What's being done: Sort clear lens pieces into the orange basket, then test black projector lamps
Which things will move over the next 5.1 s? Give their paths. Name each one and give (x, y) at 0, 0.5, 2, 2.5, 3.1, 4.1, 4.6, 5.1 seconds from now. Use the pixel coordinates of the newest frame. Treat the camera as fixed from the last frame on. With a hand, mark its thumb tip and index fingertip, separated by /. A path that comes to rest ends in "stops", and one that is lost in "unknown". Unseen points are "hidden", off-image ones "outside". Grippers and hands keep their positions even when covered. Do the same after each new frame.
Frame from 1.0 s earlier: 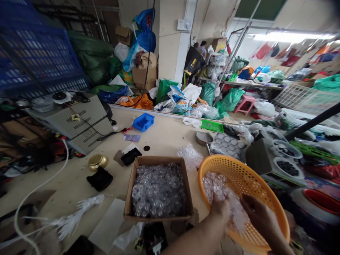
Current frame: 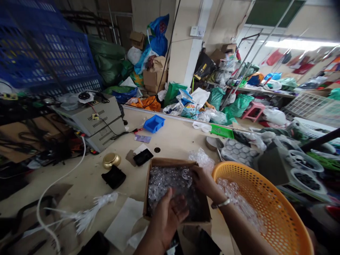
bunch of clear lens pieces: (186, 174) (161, 202) (161, 201) (161, 201) (165, 192) (159, 201) (226, 208) hidden
left hand: (171, 188)/(175, 189) (160, 186)/(164, 191) (160, 185)/(166, 187) (159, 185)/(165, 187) (161, 181)/(169, 180) (156, 185)/(161, 184) (214, 185)/(226, 190) (230, 206)/(230, 205)
right hand: (189, 173)/(188, 178) (186, 190)/(183, 189) (186, 192)/(184, 186) (187, 184)/(186, 185) (173, 193)/(171, 192) (179, 180)/(177, 181) (239, 190)/(237, 185) (225, 188)/(220, 183)

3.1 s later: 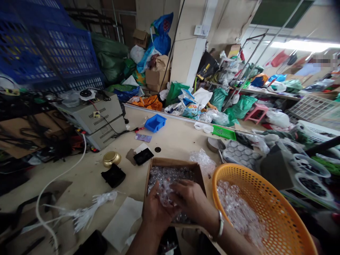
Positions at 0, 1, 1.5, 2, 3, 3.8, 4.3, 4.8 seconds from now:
bunch of clear lens pieces: (165, 193) (159, 202) (228, 212) hidden hidden hidden hidden hidden
bunch of clear lens pieces: hidden hidden hidden hidden (161, 213) (150, 224) (150, 224) (152, 203)
left hand: (161, 182)/(169, 180) (156, 185)/(161, 184) (216, 188)/(228, 193) (232, 211)/(232, 209) (159, 189)/(165, 192) (152, 199)/(155, 198) (152, 199)/(155, 198) (148, 192)/(153, 190)
right hand: (173, 194)/(171, 193) (179, 181)/(178, 182) (241, 193)/(240, 188) (227, 191)/(222, 186) (176, 185)/(175, 186) (174, 178)/(173, 181) (169, 181)/(168, 181) (168, 196)/(161, 191)

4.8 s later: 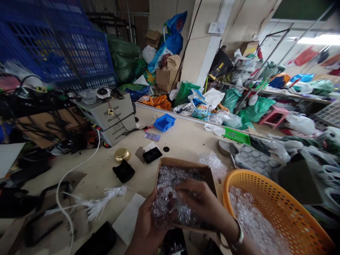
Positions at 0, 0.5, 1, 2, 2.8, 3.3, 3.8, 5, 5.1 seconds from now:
bunch of clear lens pieces: (162, 203) (153, 212) (152, 213) (261, 222) hidden hidden hidden hidden hidden
bunch of clear lens pieces: hidden hidden hidden hidden hidden (164, 226) (173, 221) (194, 233) (202, 233)
bunch of clear lens pieces: hidden hidden hidden hidden hidden hidden hidden (216, 186) (223, 189)
left hand: (159, 191)/(163, 190) (155, 197)/(157, 196) (155, 197)/(157, 197) (265, 211)/(261, 206) (173, 208)/(174, 206) (162, 202)/(167, 201) (167, 197)/(175, 196) (196, 206)/(199, 211) (202, 206)/(207, 212)
right hand: (179, 198)/(172, 191) (184, 190)/(181, 192) (178, 188)/(178, 190) (269, 219)/(264, 211) (194, 186)/(189, 188) unknown

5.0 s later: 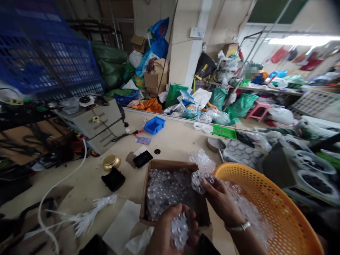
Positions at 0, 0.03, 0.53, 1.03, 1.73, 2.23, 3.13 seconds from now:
bunch of clear lens pieces: (180, 230) (188, 229) (247, 232) hidden hidden hidden hidden
bunch of clear lens pieces: (201, 181) (207, 184) (280, 229) hidden hidden hidden hidden
left hand: (182, 203)/(185, 208) (188, 202)/(192, 208) (247, 211)/(250, 216) (248, 209)/(248, 208) (163, 187)/(171, 190) (159, 190)/(161, 190) (165, 188)/(168, 186)
right hand: (204, 181)/(201, 181) (209, 184)/(206, 184) (265, 218)/(266, 228) (263, 207)/(261, 199) (181, 189)/(178, 191) (187, 173)/(185, 174) (188, 181)/(185, 173)

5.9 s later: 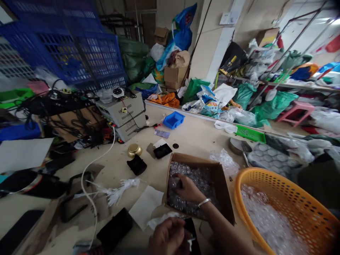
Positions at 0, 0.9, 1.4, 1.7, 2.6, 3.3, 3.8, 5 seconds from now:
bunch of clear lens pieces: hidden (160, 215) (157, 220) (164, 216) (156, 224) (279, 243) hidden hidden
right hand: (176, 190)/(172, 178) (180, 191)/(175, 182) (183, 193)/(179, 190) (190, 187)/(186, 184) (185, 202)/(181, 202) (284, 226)/(282, 229) (242, 207)/(235, 201) (198, 199)/(190, 191)

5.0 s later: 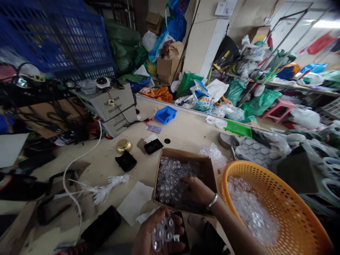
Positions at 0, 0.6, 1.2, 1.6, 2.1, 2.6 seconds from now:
bunch of clear lens pieces: (164, 233) (167, 226) (158, 217) (149, 218) (263, 228) hidden
left hand: (166, 209)/(169, 214) (169, 203)/(174, 199) (162, 200)/(165, 203) (151, 203)/(152, 202) (265, 213)/(260, 211) (240, 219)/(257, 241)
right hand: (187, 193)/(180, 185) (195, 183)/(193, 180) (196, 178)/(195, 181) (185, 200)/(183, 199) (261, 212)/(260, 217) (234, 199)/(230, 198)

